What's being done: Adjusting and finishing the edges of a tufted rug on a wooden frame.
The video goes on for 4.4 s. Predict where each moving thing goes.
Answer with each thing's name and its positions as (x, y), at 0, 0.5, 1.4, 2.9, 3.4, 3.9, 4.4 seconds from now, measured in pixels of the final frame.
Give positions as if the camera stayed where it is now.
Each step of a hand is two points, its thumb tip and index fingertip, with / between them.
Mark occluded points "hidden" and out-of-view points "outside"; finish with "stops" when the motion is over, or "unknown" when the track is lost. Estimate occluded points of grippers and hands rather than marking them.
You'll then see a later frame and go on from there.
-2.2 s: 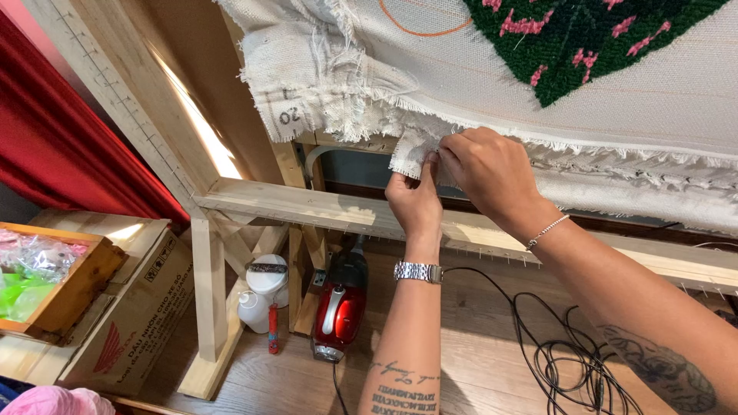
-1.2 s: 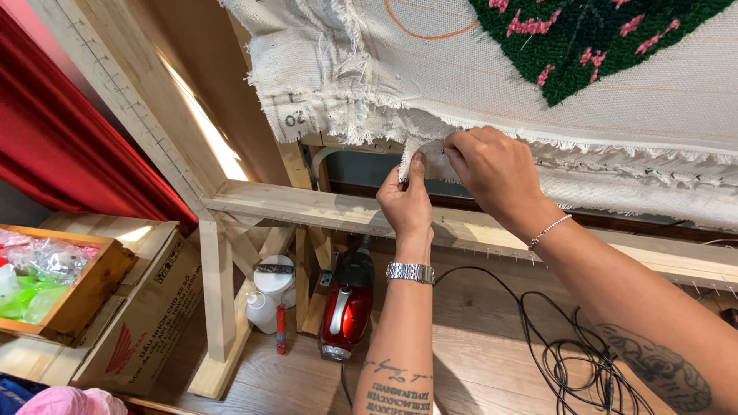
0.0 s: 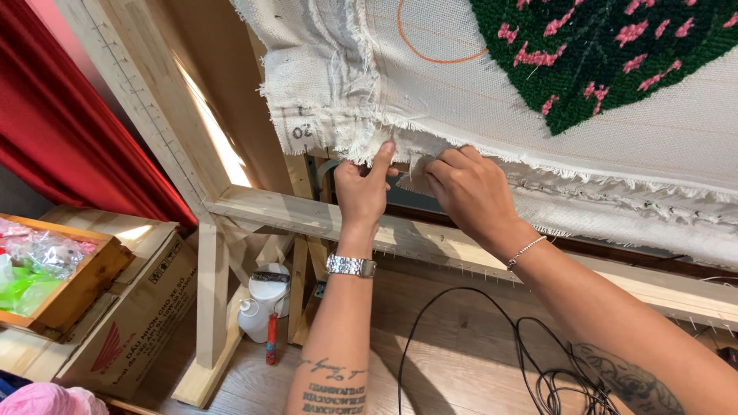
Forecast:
white rug cloth with tufted green leaves: (513, 98) (528, 86) outside outside hidden hidden hidden
left hand: (393, 144)/(385, 174) (383, 141)/(375, 177) (574, 41)/outside unknown
right hand: (431, 180)/(433, 175) (464, 183)/(463, 163) (708, 136)/outside unknown

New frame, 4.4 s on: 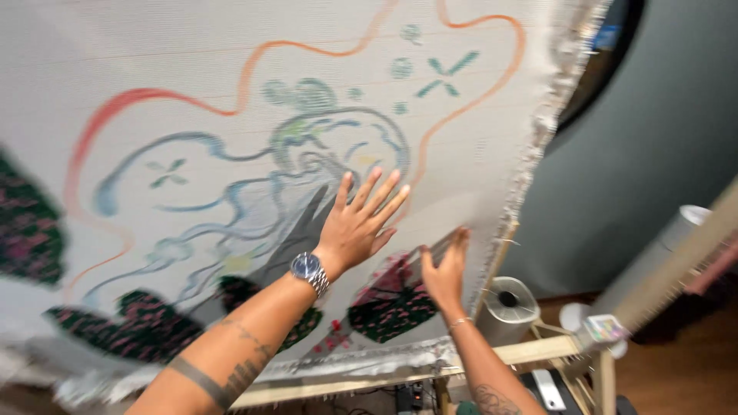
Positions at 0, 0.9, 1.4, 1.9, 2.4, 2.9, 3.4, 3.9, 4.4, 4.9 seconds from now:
white rug cloth with tufted green leaves: (277, 184) (322, 184) (255, 191) (262, 185) (241, 185) (235, 204) (230, 212) (231, 210) (233, 207) (244, 215)
left hand: (393, 229)/(406, 188) (184, 245)/(158, 229) (117, 240)/(84, 236) (125, 246)/(108, 247) (118, 251)/(113, 250) (137, 255)/(118, 261) (128, 247)/(118, 259) (137, 244)/(114, 259) (138, 247)/(117, 260) (143, 251)/(119, 260)
right hand: (424, 247)/(463, 227) (345, 240)/(354, 206) (283, 234)/(308, 201) (221, 259)/(223, 243) (160, 269)/(165, 265) (120, 279)/(132, 281) (129, 261)/(136, 268) (127, 267)/(138, 265) (125, 265)/(134, 264) (147, 271)/(156, 279)

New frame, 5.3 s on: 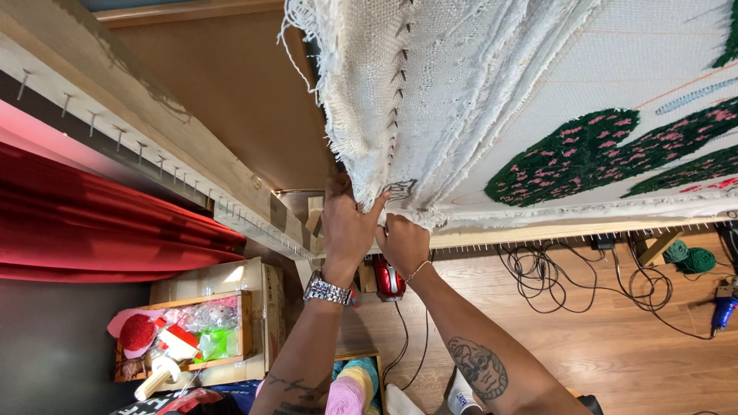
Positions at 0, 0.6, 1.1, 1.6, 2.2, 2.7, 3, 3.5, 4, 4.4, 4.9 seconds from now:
white rug cloth with tufted green leaves: (536, 110) (537, 110) (538, 105) (549, 101) (561, 87) (526, 112) (502, 117) (484, 133) (476, 127) (469, 125) (465, 120)
left hand: (389, 197)/(362, 223) (386, 194)/(364, 218) (382, 194)/(359, 219) (384, 198)/(360, 222) (386, 197)/(365, 213) (400, 226)/(370, 209) (405, 218)/(402, 220) (421, 230)/(411, 230) (395, 225)/(387, 221) (389, 219)/(381, 215) (384, 225)/(380, 225)
right hand: (376, 227)/(390, 229) (376, 233)/(387, 235) (377, 231)/(386, 233) (379, 231)/(387, 233) (391, 252)/(410, 249) (388, 226)/(377, 223) (379, 228)/(369, 226) (392, 211)/(389, 210) (383, 218)/(379, 211) (377, 216)/(376, 209) (376, 227)/(372, 222)

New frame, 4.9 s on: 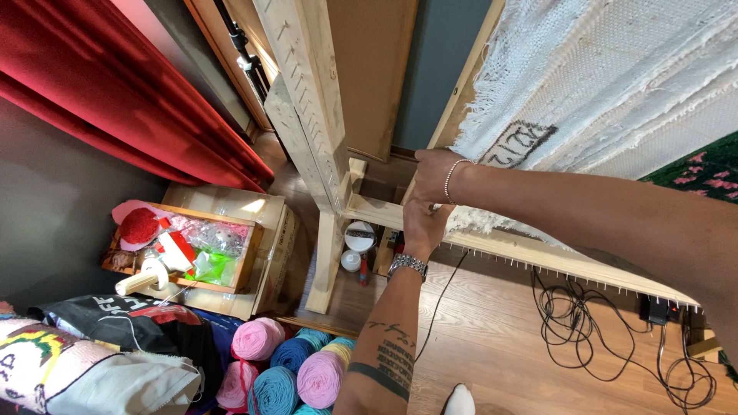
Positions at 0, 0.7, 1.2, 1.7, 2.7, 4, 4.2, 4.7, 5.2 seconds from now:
white rug cloth with tufted green leaves: (617, 104) (609, 94) (609, 95) (603, 92) (618, 106) (626, 108) (613, 121) (592, 144) (602, 143)
left hand: (455, 204)/(449, 204) (451, 202)/(445, 199) (449, 200)/(444, 193) (449, 199)/(442, 192) (440, 198)/(427, 188) (440, 198)/(432, 205) (444, 199)/(432, 208) (444, 193)/(430, 199) (455, 197)/(439, 195)
right hand: (447, 203)/(444, 196) (435, 192)/(434, 188) (432, 192)/(432, 189) (431, 192)/(430, 193) (412, 212)/(413, 203) (466, 198)/(465, 202) (468, 201)/(467, 202) (465, 194)/(466, 193) (462, 195)/(464, 196)

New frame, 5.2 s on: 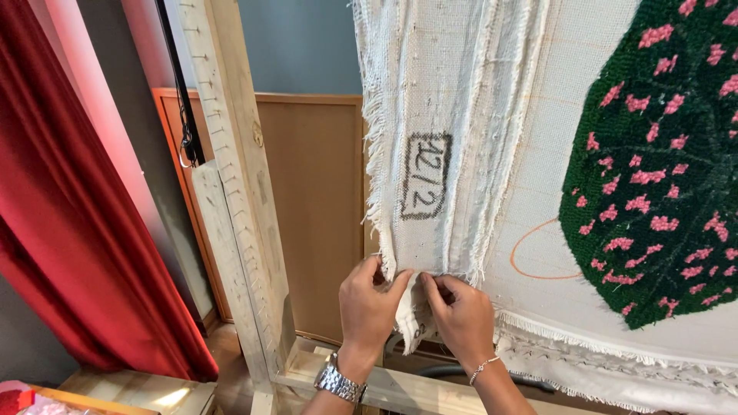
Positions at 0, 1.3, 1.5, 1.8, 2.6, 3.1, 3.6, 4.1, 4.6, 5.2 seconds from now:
white rug cloth with tufted green leaves: (559, 190) (560, 191) (559, 200) (563, 200) (550, 218) (550, 218) (550, 218) (550, 218) (546, 226) (544, 225)
left hand: (410, 271)/(392, 274) (397, 272)/(391, 291) (398, 272)/(393, 286) (409, 278)/(388, 296) (452, 257)/(433, 200) (221, 247)/(291, 195) (184, 254)/(254, 229) (349, 259)/(341, 255) (405, 285)/(378, 306) (357, 250)/(371, 267)
right hand: (424, 278)/(429, 287) (660, 220)/(594, 190) (552, 239)/(505, 246) (463, 277)/(448, 283) (476, 277)/(456, 288) (488, 277)/(459, 289) (491, 275)/(462, 287) (458, 282)/(441, 295) (412, 332)/(401, 352) (441, 318)/(422, 314)

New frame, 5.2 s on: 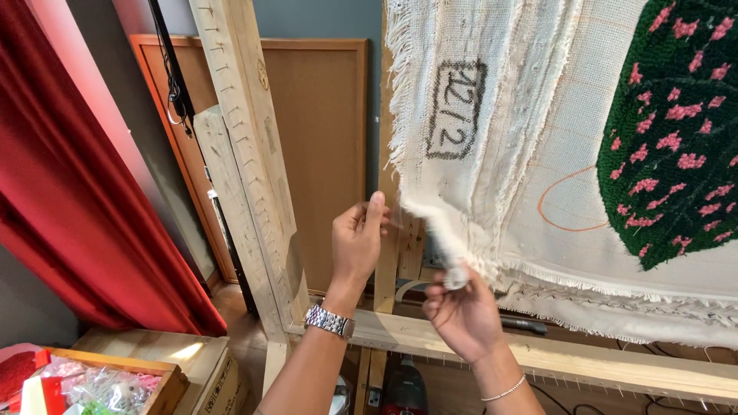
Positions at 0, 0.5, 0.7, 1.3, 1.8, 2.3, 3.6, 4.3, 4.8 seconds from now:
white rug cloth with tufted green leaves: (571, 161) (567, 167) (566, 167) (556, 169) (550, 168) (543, 170) (536, 177) stops
left hand: (378, 197)/(390, 216) (416, 230)/(402, 232) (414, 223)/(400, 229) (420, 239)/(392, 235) (412, 244)/(398, 237) (405, 243)/(390, 247) (404, 243)/(384, 248) (404, 243)/(385, 252) (406, 251)/(393, 244)
right hand: (461, 264)/(442, 260) (438, 262)/(431, 276) (434, 263)/(425, 274) (428, 262)/(424, 273) (420, 260)/(413, 254) (417, 261)/(409, 260) (414, 261)/(406, 255) stops

